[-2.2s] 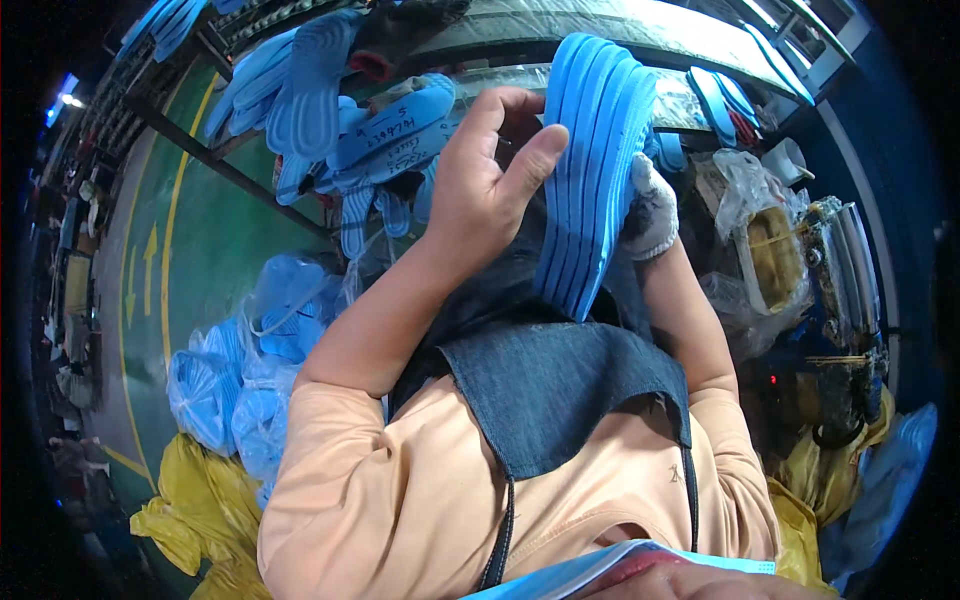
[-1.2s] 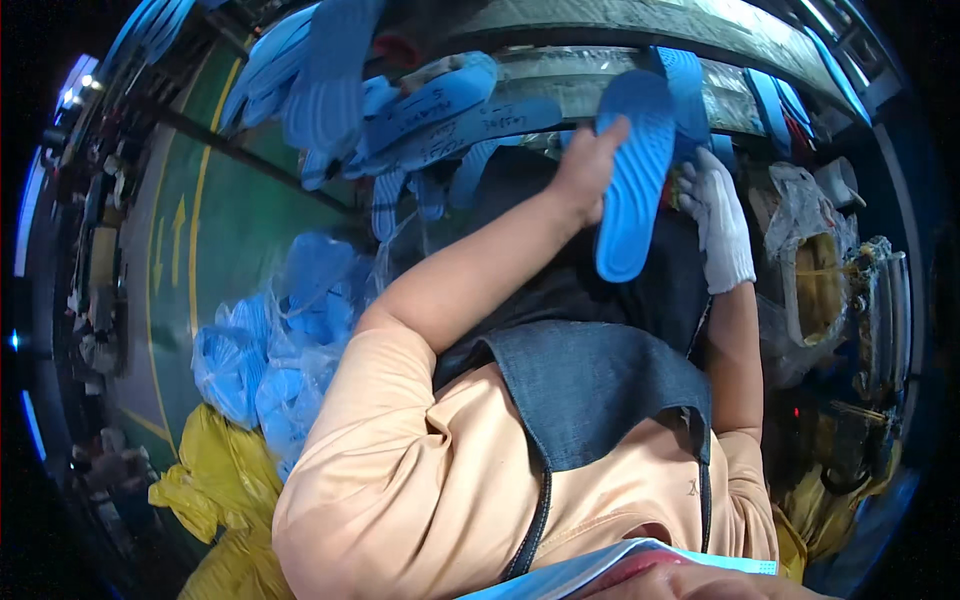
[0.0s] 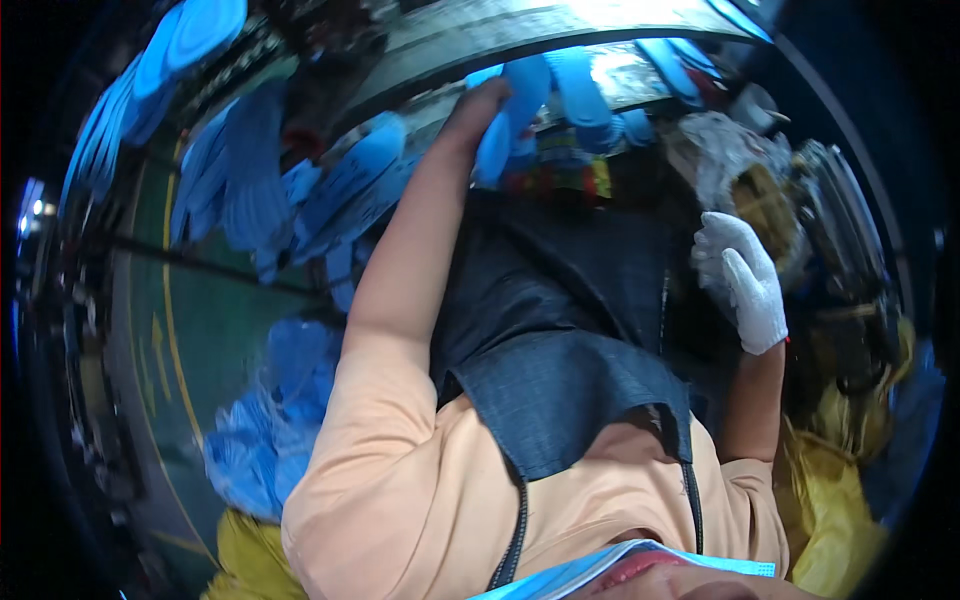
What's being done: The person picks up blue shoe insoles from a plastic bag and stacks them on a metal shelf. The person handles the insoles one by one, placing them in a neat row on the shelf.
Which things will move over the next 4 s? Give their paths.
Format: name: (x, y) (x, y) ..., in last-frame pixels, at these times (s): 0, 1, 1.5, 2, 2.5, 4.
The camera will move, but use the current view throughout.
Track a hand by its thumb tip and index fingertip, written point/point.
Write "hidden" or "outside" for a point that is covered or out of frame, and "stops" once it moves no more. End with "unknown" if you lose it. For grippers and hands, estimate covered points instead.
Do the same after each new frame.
stack of blue insoles: (486, 120) (511, 110) stops
blue insole: (519, 102) (790, 245) (837, 243) (760, 32) (698, 25) (687, 2)
blue insole: hidden hidden hidden hidden (599, 128) (809, 235)
left hand: (517, 94)/(536, 89) (774, 218)/(775, 234) (612, 99)/(589, 75) (610, 108)/(569, 72) (610, 109)/(571, 76) (753, 204)/(753, 210)
right hand: (724, 253)/(711, 219) (896, 203)/(890, 182) (858, 204)/(854, 203) outside (677, 15)/(702, 17) (871, 191)/(866, 179)

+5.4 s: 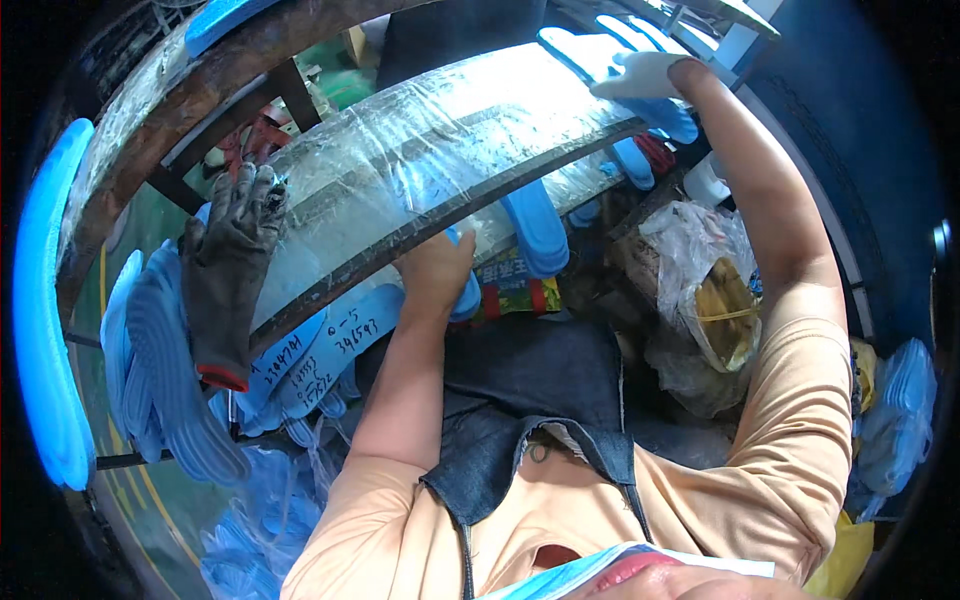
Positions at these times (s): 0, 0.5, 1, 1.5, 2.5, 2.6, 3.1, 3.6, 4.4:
blue insole: (615, 82) (643, 70) stops
blue insole: hidden (456, 268) (719, 374) (770, 343) (699, 106) (628, 78) (596, 82) (616, 87) (616, 87)
blue insole: hidden hidden hidden hidden hidden hidden hidden (535, 213) (759, 409)
left hand: (477, 233)/(426, 206) (450, 226)/(417, 210) (722, 383)/(748, 342) (727, 331)/(719, 329) (571, 210)/(520, 174) (566, 211)/(517, 174) (565, 216)/(523, 180) (535, 207)/(511, 161) (750, 451)/(789, 384)
right hand: (604, 85)/(627, 66) (667, 70)/(676, 35) (868, 253)/(869, 220) (850, 298)/(849, 288) (743, 75)/(730, 75) (659, 55)/(660, 72) (567, 58)/(589, 46) (655, 76)/(658, 39) (875, 318)/(880, 284)

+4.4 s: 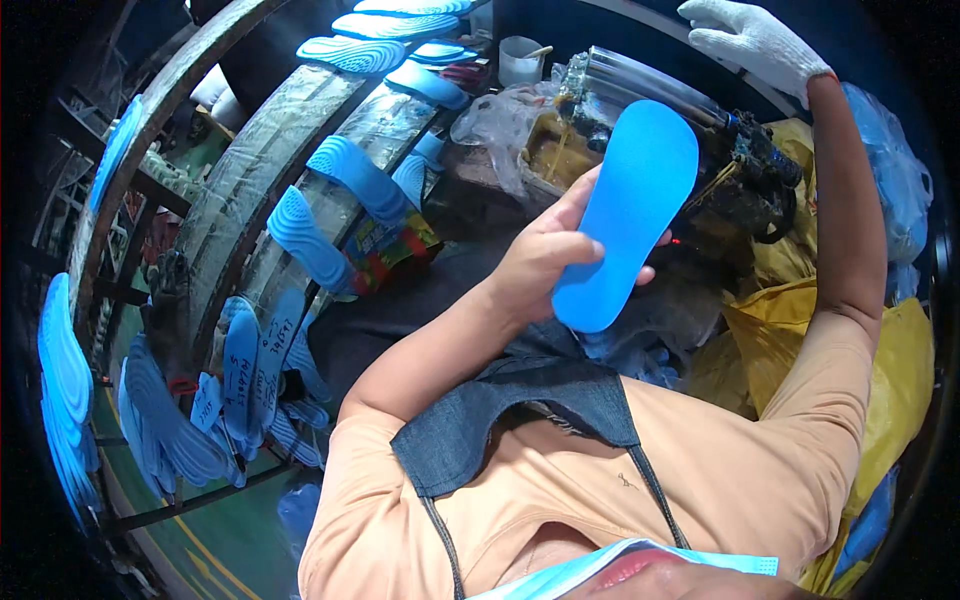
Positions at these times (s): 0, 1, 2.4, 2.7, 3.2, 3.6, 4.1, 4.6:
blue insole: (627, 213) (636, 44) (314, 96) stops
blue insole: hidden hidden (320, 256) (500, 215) (615, 164) (638, 118) outside (286, 159)
left hand: (607, 252)/(630, 165) (325, 227)/(289, 226) (303, 227)/(301, 221) (493, 220)/(534, 149) (555, 155)/(571, 170) (391, 166)/(346, 162) (406, 162)/(351, 164) (404, 171)/(355, 168)
right hand: (695, 40)/(693, 15) (650, 25)/(645, 30) (435, 9)/(425, 5) outside (662, 42)/(653, 38) (663, 72)/(653, 73) outside (282, 115)/(275, 110)

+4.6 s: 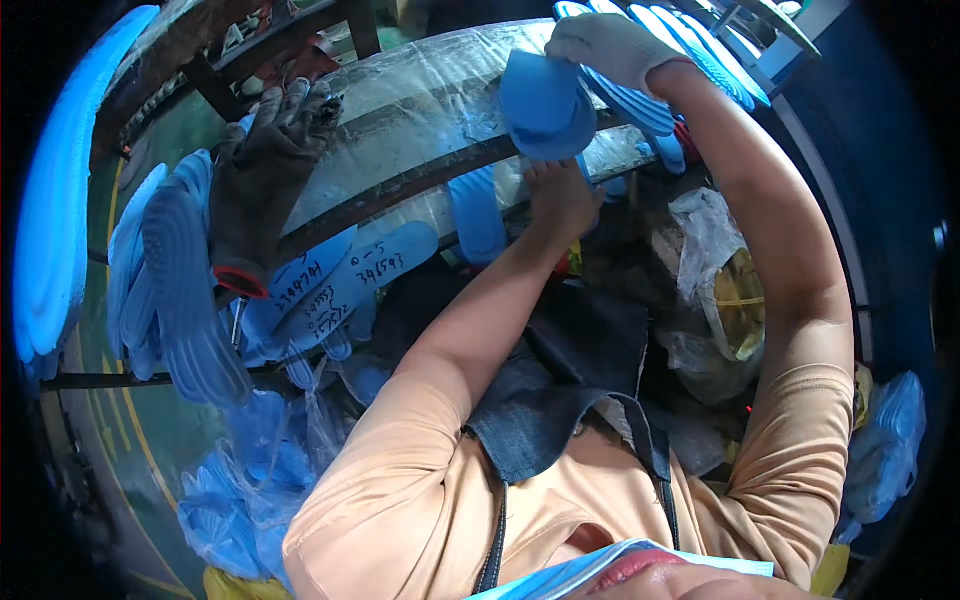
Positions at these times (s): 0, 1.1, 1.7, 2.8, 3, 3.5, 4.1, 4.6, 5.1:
blue insole: hidden (785, 381) (799, 346) (592, 96) (437, 117) (456, 96) stops
blue insole: hidden hidden hidden hidden hidden (498, 205) (749, 351) (782, 334) (817, 290)
left hand: (604, 193)/(558, 150) (748, 400)/(792, 323) (740, 344)/(738, 335) (497, 189)/(467, 156) (493, 188)/(471, 163) (486, 187)/(469, 175) (750, 351)/(774, 326) (745, 307)/(742, 323) (586, 187)/(564, 154)
right hand: (562, 53)/(549, 38) (908, 310)/(904, 282) (858, 290)/(852, 274) (655, 62)/(631, 31) (488, 74)/(479, 60) (519, 34)/(508, 21) (896, 278)/(889, 253) (856, 294)/(850, 286) (842, 282)/(836, 272)

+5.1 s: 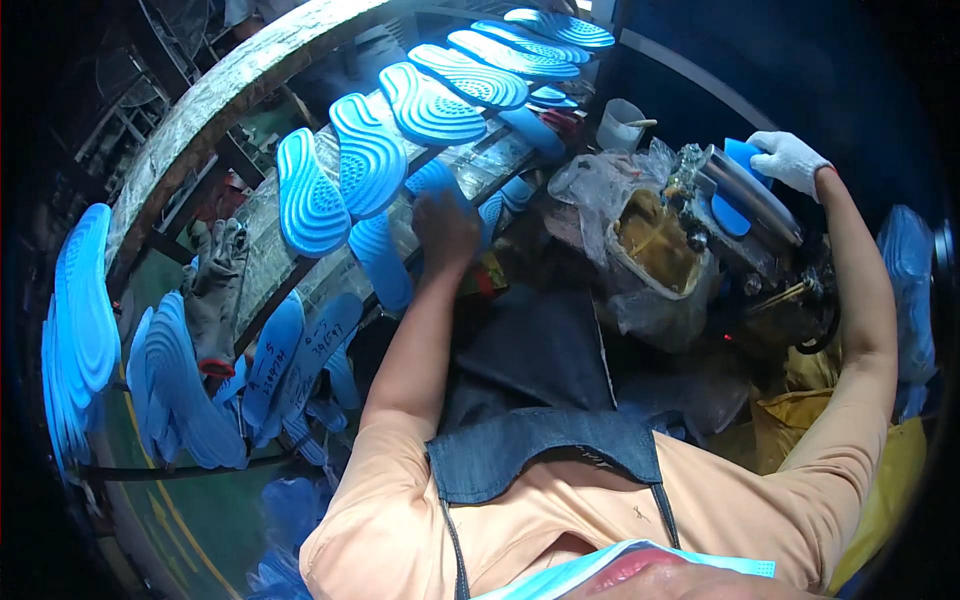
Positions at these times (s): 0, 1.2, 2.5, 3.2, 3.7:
blue insole: (737, 186) outside hidden hidden hidden
blue insole: hidden (475, 214) (718, 238) (730, 86) outside
left hand: (475, 210)/(445, 191) (487, 222)/(451, 193) (622, 250)/(617, 251) (399, 239)/(379, 225) (423, 246)/(412, 248)
right hand: (756, 162)/(749, 157) outside (762, 166)/(748, 157) (750, 68)/(739, 64) outside

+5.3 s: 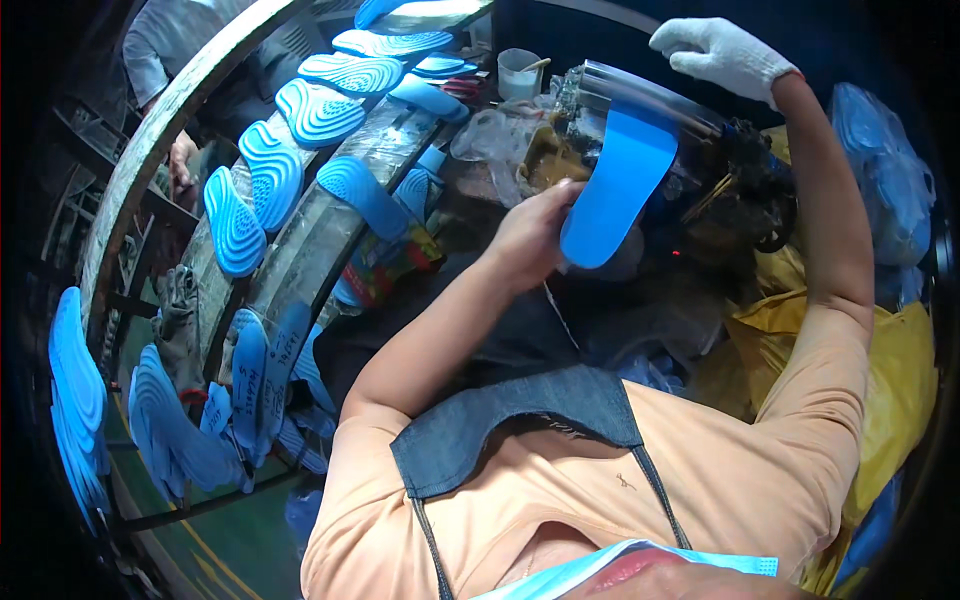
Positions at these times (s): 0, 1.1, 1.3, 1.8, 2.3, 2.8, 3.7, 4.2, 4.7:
blue insole: (619, 183) outside outside outside outside hidden hidden hidden hidden
blue insole: (362, 196) (362, 196) (362, 196) (363, 195) (374, 213) (602, 222) (623, 56) outside outside
left hand: (565, 187)/(593, 189) (393, 205)/(366, 187) (396, 202)/(369, 188) (389, 205)/(368, 189) (384, 217)/(383, 174) (598, 227)/(621, 175) (475, 238)/(482, 229) (462, 238)/(470, 229) (451, 242)/(460, 233)
right hand: (677, 55)/(664, 42) outside outside outside outside (674, 43)/(665, 13) (646, 44)/(633, 42) outside outside

